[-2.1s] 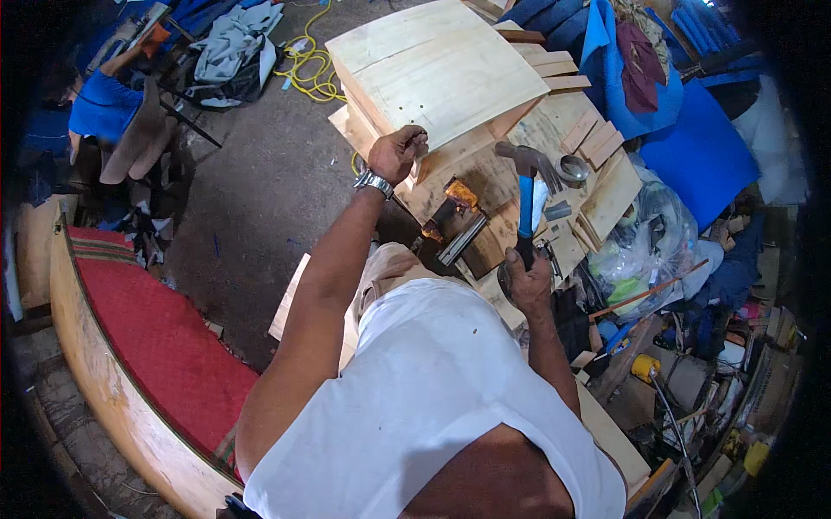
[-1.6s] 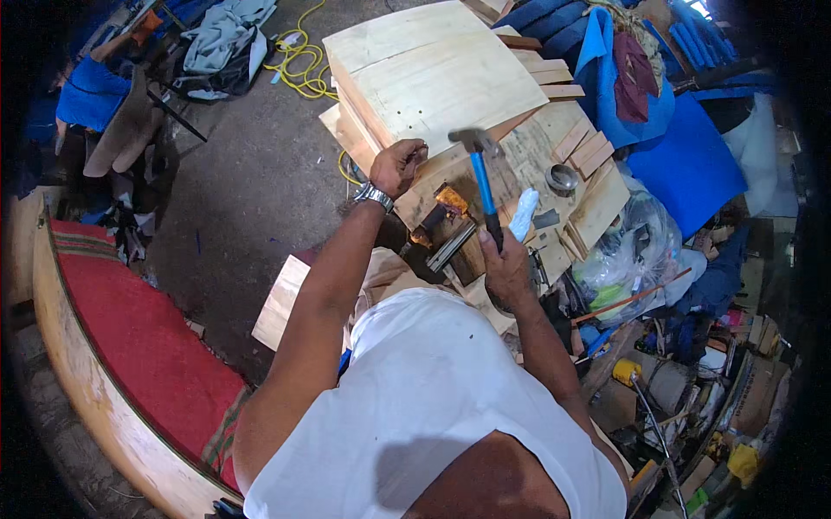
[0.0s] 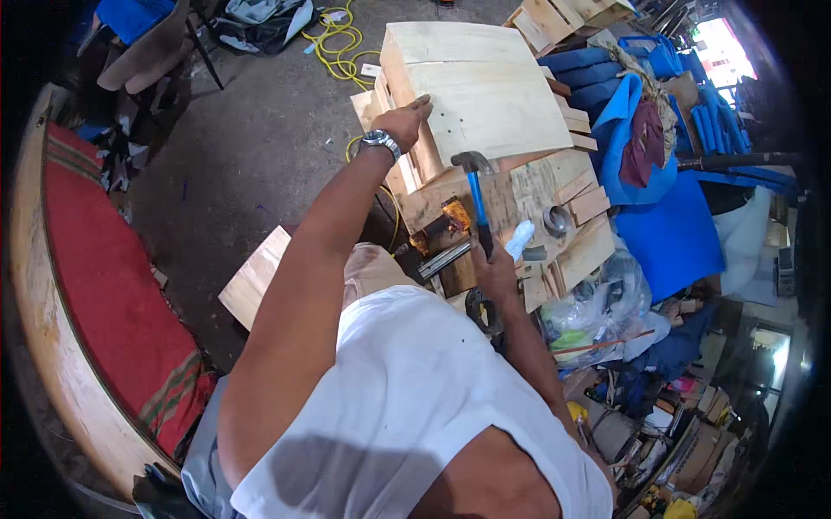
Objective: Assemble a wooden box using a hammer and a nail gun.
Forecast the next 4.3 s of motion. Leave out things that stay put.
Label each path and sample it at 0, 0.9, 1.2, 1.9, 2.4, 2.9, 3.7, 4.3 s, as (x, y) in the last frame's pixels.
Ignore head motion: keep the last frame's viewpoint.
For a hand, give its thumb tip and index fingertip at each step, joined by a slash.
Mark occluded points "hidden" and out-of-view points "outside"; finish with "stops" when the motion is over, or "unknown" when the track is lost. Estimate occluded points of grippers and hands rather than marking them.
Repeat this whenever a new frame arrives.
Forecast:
claw hammer with blue handle: (478, 201) (472, 207) (493, 266) (502, 270) (502, 244) (507, 173) (482, 183) (491, 169)
left hand: (412, 123)/(431, 111) (412, 123)/(428, 109) (374, 151)/(372, 162) (431, 140)/(427, 137) (444, 148)/(440, 144) (447, 155)/(443, 147) (410, 144)/(427, 120) (408, 147)/(424, 119)
right hand: (479, 235)/(482, 241) (486, 248)/(498, 241) (483, 299)/(487, 303) (485, 308)/(483, 311) (490, 289)/(489, 291) (490, 228)/(497, 234) (483, 231)/(494, 231) (485, 206)/(497, 210)

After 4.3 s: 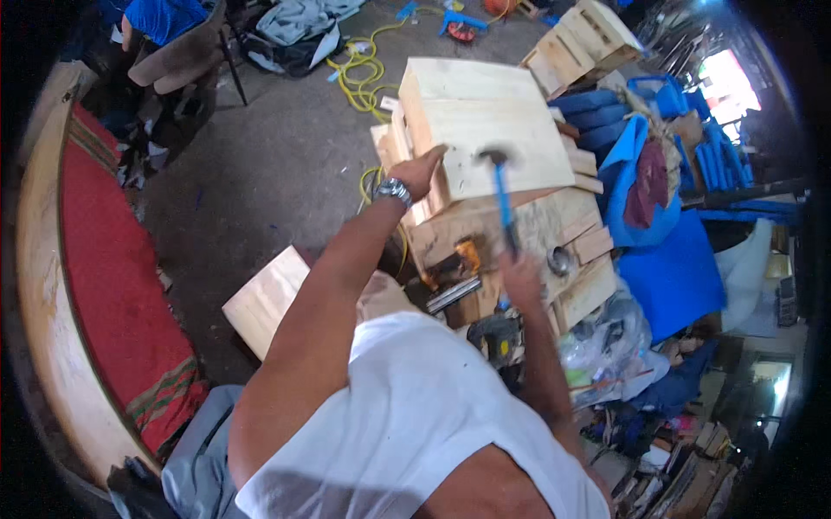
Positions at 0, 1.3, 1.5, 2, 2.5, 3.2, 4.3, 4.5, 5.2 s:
claw hammer with blue handle: (503, 199) (483, 286) (491, 232) (410, 246) (462, 265) (374, 248) (336, 110) (328, 103) (389, 85)
plywood box: (483, 135) (483, 135) (483, 135) (476, 132) (501, 148) (501, 160) stops
left hand: (424, 173)/(441, 147) (346, 159)/(347, 164) (333, 118)/(328, 128) (417, 77)/(412, 82) (419, 90)/(417, 87) (355, 120)/(357, 126) (433, 56)/(428, 58) (441, 73)/(436, 80) (434, 95)/(438, 106)
right hand: (495, 232)/(505, 238) (457, 311)/(460, 314) (451, 252)/(451, 261) (383, 271)/(393, 284) (433, 277)/(440, 284) (341, 244)/(326, 253) (313, 85)/(300, 87) (308, 77)/(293, 77) (355, 62)/(340, 73)

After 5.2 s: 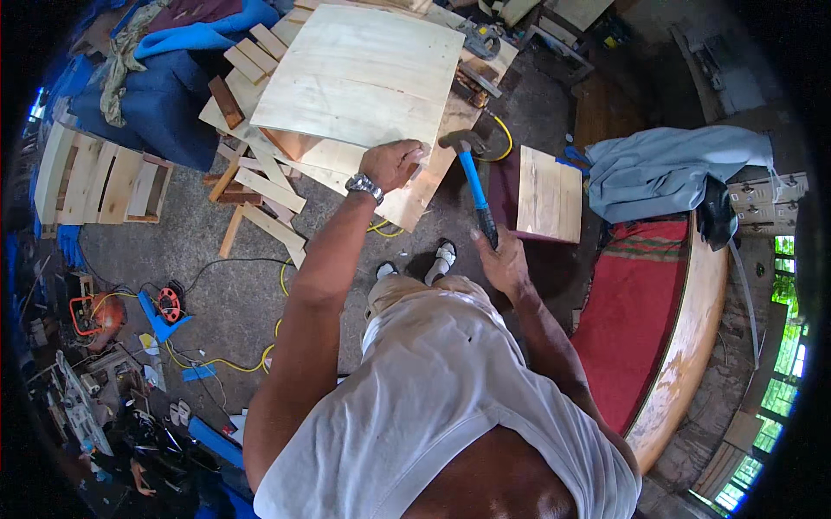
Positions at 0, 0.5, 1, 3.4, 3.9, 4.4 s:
claw hammer with blue handle: (474, 184) (510, 139) (477, 137) (461, 198) (497, 213) (496, 212)
left hand: (420, 152)/(418, 145) (402, 153)/(411, 141) (363, 156)/(367, 131) (354, 203)/(357, 203) (417, 141)/(413, 133) (426, 146)/(423, 142)
right hand: (477, 236)/(492, 240) (507, 208)/(511, 210) (482, 212)/(492, 211) (470, 235)/(479, 232) (493, 261)/(496, 276) (492, 259)/(499, 269)

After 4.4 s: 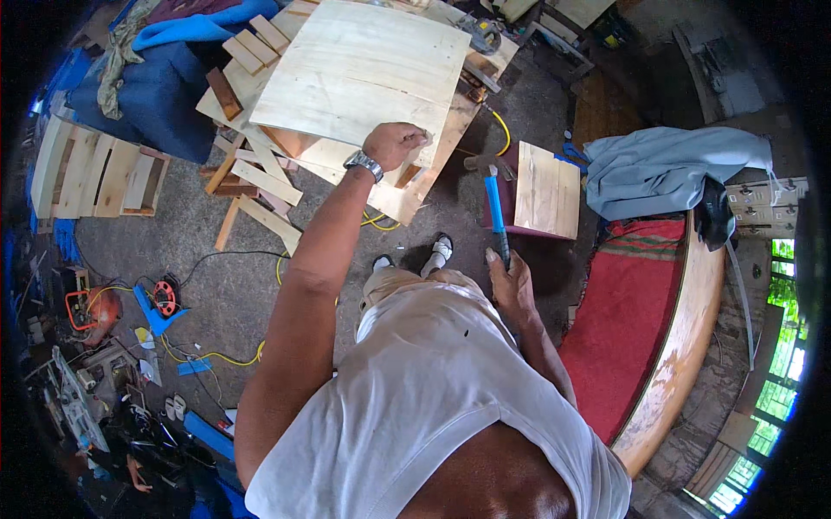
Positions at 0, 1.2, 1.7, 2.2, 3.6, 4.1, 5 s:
claw hammer with blue handle: (495, 208) (472, 172) (457, 180) (451, 200) (477, 172) (517, 113) (507, 163)
plywood box: (364, 83) (364, 83) (364, 83) (364, 83) (359, 106) (372, 66) (372, 66)
left hand: (425, 140)/(423, 137) (395, 126)/(405, 111) (397, 128)/(407, 114) (396, 122)/(405, 110) (339, 175)/(354, 179) (453, 190)/(459, 191) (387, 130)/(384, 128)
right hand: (491, 255)/(497, 264) (472, 227)/(484, 219) (510, 216)/(518, 198) (460, 244)/(475, 241) (496, 228)/(494, 209) (522, 135)/(524, 143) (521, 205)/(525, 217)

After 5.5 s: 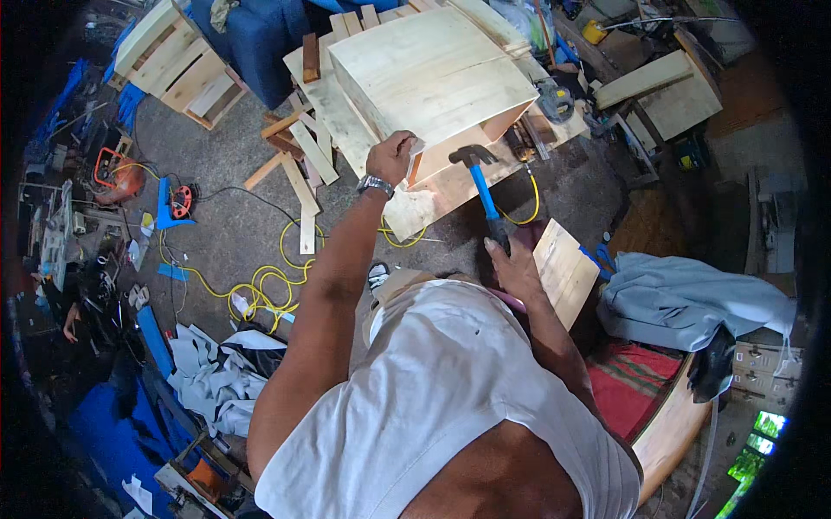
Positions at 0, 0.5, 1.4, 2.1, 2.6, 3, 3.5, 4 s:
claw hammer with blue handle: (483, 193) (443, 160) (613, 6) (464, 167) (437, 168) (649, 147) (644, 172) (729, 99)
left hand: (411, 142)/(408, 138) (414, 142)/(413, 138) (404, 164)/(389, 151) (418, 154)/(413, 139) (366, 222)/(367, 222) (349, 224)/(357, 233) (356, 206)/(360, 209) (358, 180)/(361, 182)
right hand: (488, 243)/(497, 247) (460, 204)/(477, 205) (532, 105)/(527, 115) (474, 210)/(489, 214) (468, 203)/(483, 202) (521, 169)/(508, 161) (513, 186)/(501, 175) (618, 111)/(586, 120)

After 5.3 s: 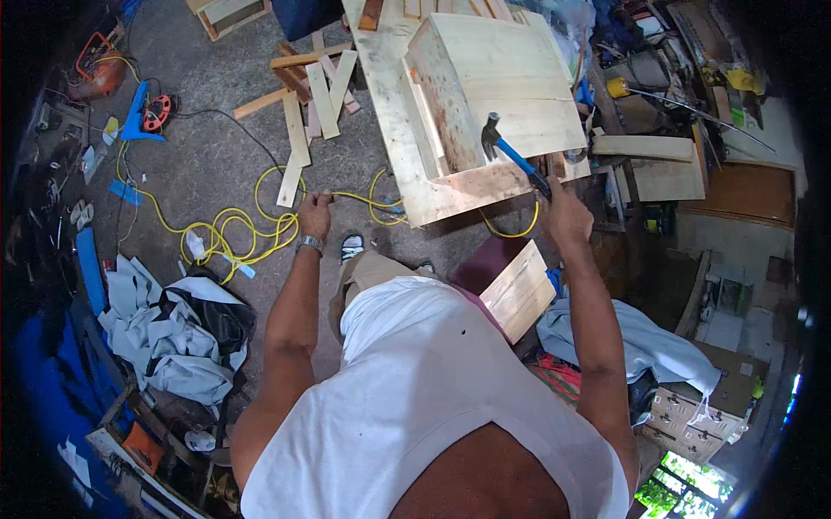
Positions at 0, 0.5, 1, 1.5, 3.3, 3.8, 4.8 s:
claw hammer with blue handle: (515, 157) (508, 176) (491, 161) (551, 85) (514, 200) (520, 189) (591, 199)
left hand: (326, 194)/(328, 200) (332, 207)/(333, 212) (349, 204)/(349, 209) (343, 212)/(345, 218) (375, 184)/(372, 185) (462, 122)/(459, 120) (481, 114)/(479, 114)
right hand: (548, 197)/(551, 175) (512, 222)/(525, 218) (482, 208)/(485, 215) (578, 142)/(585, 119) (523, 236)/(533, 237) (516, 227)/(522, 236) (550, 221)/(549, 227)

